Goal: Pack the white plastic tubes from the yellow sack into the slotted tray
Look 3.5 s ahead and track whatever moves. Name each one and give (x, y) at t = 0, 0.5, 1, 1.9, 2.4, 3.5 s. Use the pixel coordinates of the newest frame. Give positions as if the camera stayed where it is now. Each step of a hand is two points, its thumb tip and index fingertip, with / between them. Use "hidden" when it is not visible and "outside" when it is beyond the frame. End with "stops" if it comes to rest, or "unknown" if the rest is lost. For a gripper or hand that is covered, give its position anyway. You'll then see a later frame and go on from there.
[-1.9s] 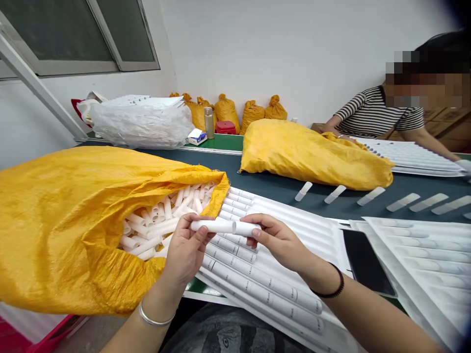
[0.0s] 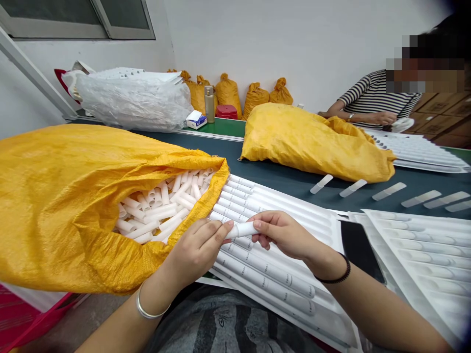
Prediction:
white plastic tube body: (247, 228) (252, 240) hidden hidden hidden hidden
white plastic tube sleeve: hidden hidden (166, 206) (226, 223) (232, 223) (235, 238)
white plastic tube body: (321, 184) (321, 184) (293, 177) (253, 220) (253, 221) (257, 231)
left hand: (226, 239)/(237, 224) (217, 237)/(222, 215) (164, 210)/(166, 204) (225, 232)/(232, 215) (222, 230)/(234, 215) (242, 249)/(250, 222)
right hand: (251, 224)/(246, 230) (256, 237)/(255, 230) (287, 187)/(292, 190) (262, 227)/(250, 215) (259, 217)/(252, 222) (254, 239)/(246, 232)

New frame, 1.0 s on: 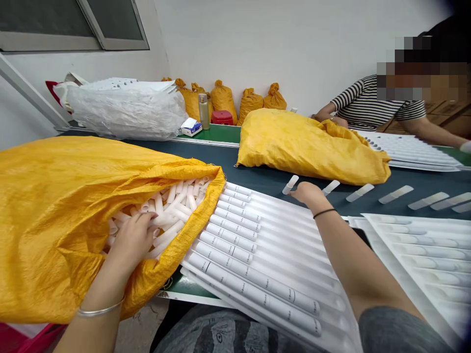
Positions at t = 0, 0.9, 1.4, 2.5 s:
white plastic tube sleeve: (160, 220) (222, 239) (229, 240) (232, 257)
white plastic tube body: (291, 184) (248, 246) (249, 245) (253, 262)
left hand: (158, 225)/(160, 218) (222, 250)/(228, 230) (218, 248)/(230, 232) (240, 269)/(247, 240)
right hand: (285, 194)/(291, 197) (260, 244)/(246, 231) (256, 233)/(249, 237) (253, 258)/(244, 249)

